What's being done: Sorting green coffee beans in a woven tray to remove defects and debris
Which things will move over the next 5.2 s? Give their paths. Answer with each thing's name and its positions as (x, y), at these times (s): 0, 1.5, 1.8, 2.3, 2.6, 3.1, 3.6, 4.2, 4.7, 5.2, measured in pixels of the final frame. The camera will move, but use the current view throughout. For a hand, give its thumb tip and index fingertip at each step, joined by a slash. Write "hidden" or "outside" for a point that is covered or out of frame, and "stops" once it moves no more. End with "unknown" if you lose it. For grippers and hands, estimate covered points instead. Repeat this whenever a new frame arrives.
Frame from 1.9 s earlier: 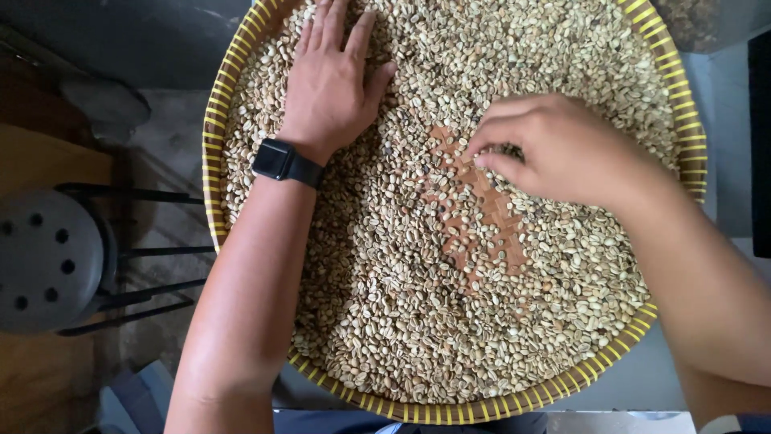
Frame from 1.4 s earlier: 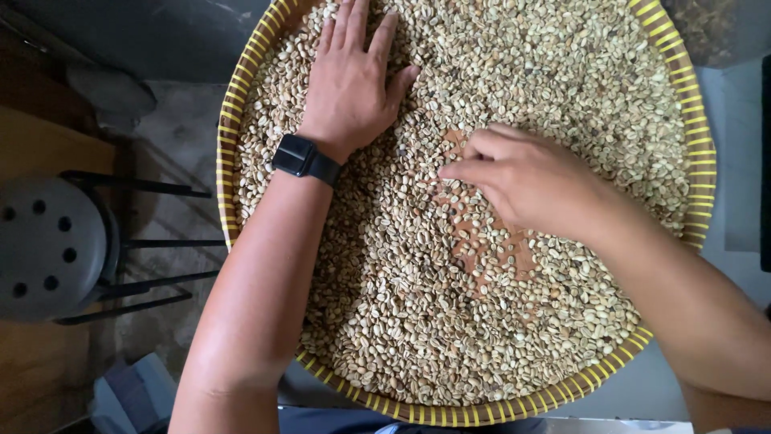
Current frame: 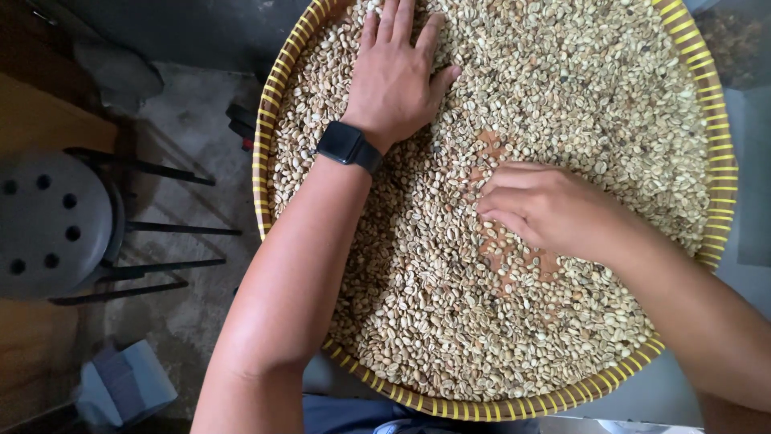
green coffee beans: (470, 181) (470, 181) (470, 181) (460, 202) (470, 198) (486, 195) (456, 238) (476, 217) (469, 213) (469, 213)
left hand: (462, 63)/(441, 10) (462, 65)/(440, 12) (463, 66)/(441, 14) (461, 68)/(453, 33) (471, 66)/(458, 83) (462, 75)/(462, 93) (493, 68)/(502, 81) (455, 157)/(465, 176) (419, 172)/(420, 169) (410, 154)/(414, 151)
right hand: (491, 221)/(481, 218) (473, 199)/(460, 195) (469, 193)/(462, 188) (467, 195)/(457, 192) (502, 173)/(505, 190) (571, 161)/(567, 184) (462, 213)/(443, 209) (499, 186)/(487, 191) (501, 201)/(497, 224) (477, 233)/(468, 230)

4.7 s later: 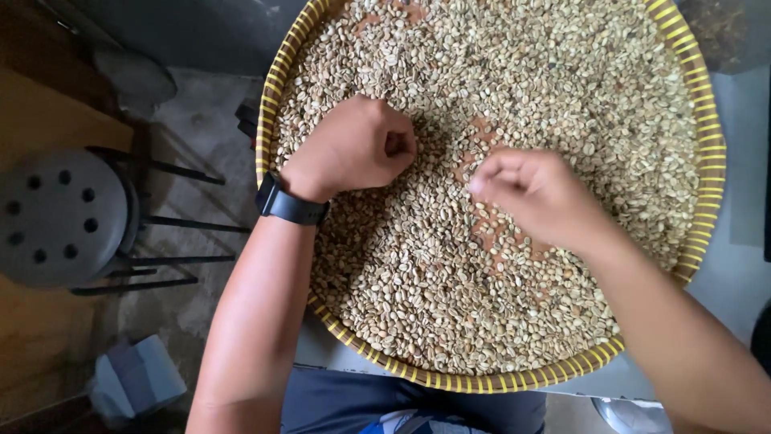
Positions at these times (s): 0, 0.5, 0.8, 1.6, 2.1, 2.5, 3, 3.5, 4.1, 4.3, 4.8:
green coffee beans: (460, 193) (460, 193) (460, 193) (460, 193) (447, 197) (451, 184) (453, 185) (449, 199) (460, 204) (464, 209) (466, 200)
left hand: (409, 158)/(411, 155) (400, 141)/(405, 138) (409, 170)/(421, 166) (419, 195)/(429, 181) (426, 191)/(432, 181) (433, 200)/(437, 185) (429, 197)/(431, 186) (425, 184)/(429, 178) (445, 186)/(450, 184) (480, 170)/(483, 171) (466, 171)/(466, 164)
right hand: (485, 182)/(483, 205) (465, 214)/(457, 213) (464, 215)/(459, 215) (461, 213)/(447, 217) (467, 197)/(461, 199) (457, 214)/(447, 216) (457, 221)/(444, 222) (478, 196)/(460, 191) (484, 185)/(466, 191) (493, 174)/(468, 181) (486, 174)/(475, 175)

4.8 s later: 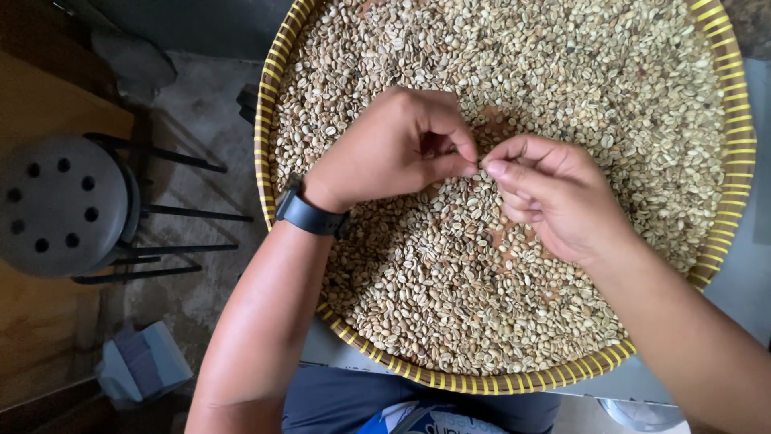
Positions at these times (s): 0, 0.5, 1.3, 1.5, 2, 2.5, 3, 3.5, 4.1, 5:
green coffee beans: (476, 195) (460, 194) (468, 174) (466, 176) (454, 199) (463, 201) (512, 204) (512, 204) (532, 169) (502, 193)
left hand: (476, 165)/(477, 157) (439, 186)/(443, 177) (440, 182)/(446, 177) (443, 172)/(441, 170) (470, 145)/(474, 154) (489, 151)/(497, 145) (529, 161)/(534, 168) (517, 124)/(509, 121) (538, 212)/(541, 120) (492, 131)/(495, 163)
right hand: (497, 167)/(485, 167) (491, 179)/(486, 203) (455, 207)/(445, 206) (455, 213)/(446, 210) (487, 179)/(474, 182) (493, 157)/(502, 152) (534, 126)/(507, 164) (540, 123)/(527, 170) (601, 91)/(579, 136) (517, 131)/(509, 127)

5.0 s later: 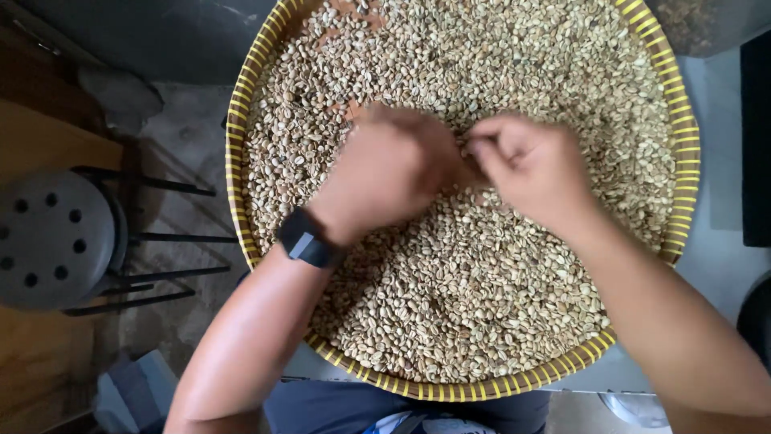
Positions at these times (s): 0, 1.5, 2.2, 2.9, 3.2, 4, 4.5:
green coffee beans: (464, 203) (464, 203) (431, 199) (418, 201) (433, 200) (416, 203) (425, 220)
left hand: (447, 146)/(454, 175) (395, 181)/(402, 177) (392, 222)/(400, 214) (406, 175)/(405, 175) (425, 155)/(426, 162) (406, 172)/(405, 168) (404, 210)/(409, 206)
right hand: (475, 142)/(467, 139) (438, 210)/(438, 221) (469, 173)/(453, 189) (443, 208)/(434, 209) (466, 177)/(452, 186) (439, 207)/(430, 210) (439, 208)/(429, 209)

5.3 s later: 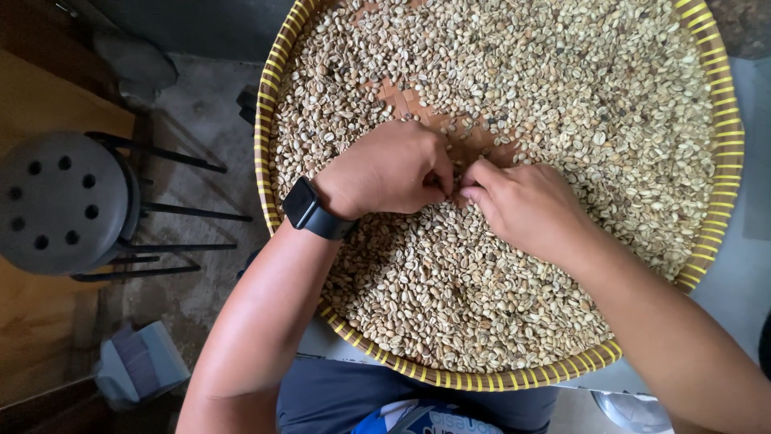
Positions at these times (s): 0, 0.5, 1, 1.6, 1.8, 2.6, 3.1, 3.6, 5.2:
green coffee beans: (458, 211) (470, 202) (455, 215) (453, 209) (464, 204) (482, 202) (489, 206) (482, 202) (523, 177)
left hand: (443, 201)/(445, 195) (441, 196)/(448, 191) (437, 196)/(440, 189) (443, 187)/(445, 184) (464, 160)/(464, 157) (461, 204)/(464, 212) (464, 216)/(456, 230) (483, 172)/(469, 182) (539, 229)/(542, 131)
right hand: (473, 196)/(471, 192) (499, 166)/(482, 182) (467, 194)/(463, 207) (472, 199)/(467, 199) (488, 173)/(484, 185) (542, 150)/(535, 158) (536, 156)/(532, 163) (515, 148)/(511, 157) (667, 50)/(643, 91)

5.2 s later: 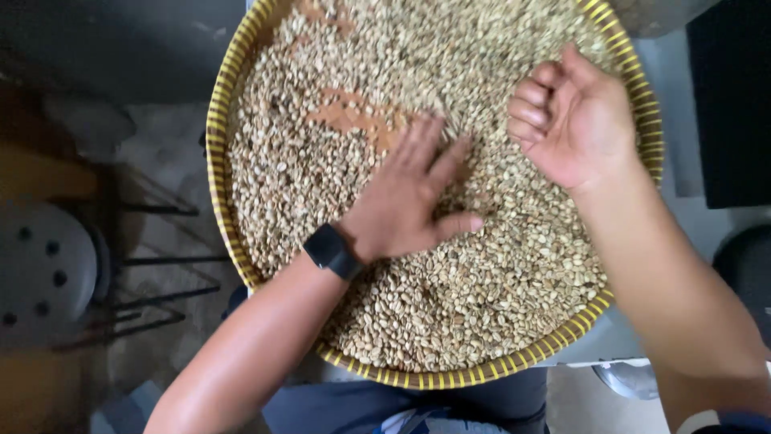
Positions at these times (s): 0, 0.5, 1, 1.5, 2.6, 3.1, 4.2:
green coffee beans: (464, 175) (438, 159) (440, 154) (429, 181) stops
left hand: (483, 221)/(474, 131) (482, 264)/(500, 230) (447, 194)/(455, 190) (384, 124)/(386, 101) (383, 125)/(382, 99) (384, 124)/(381, 104) (386, 120)/(383, 97)

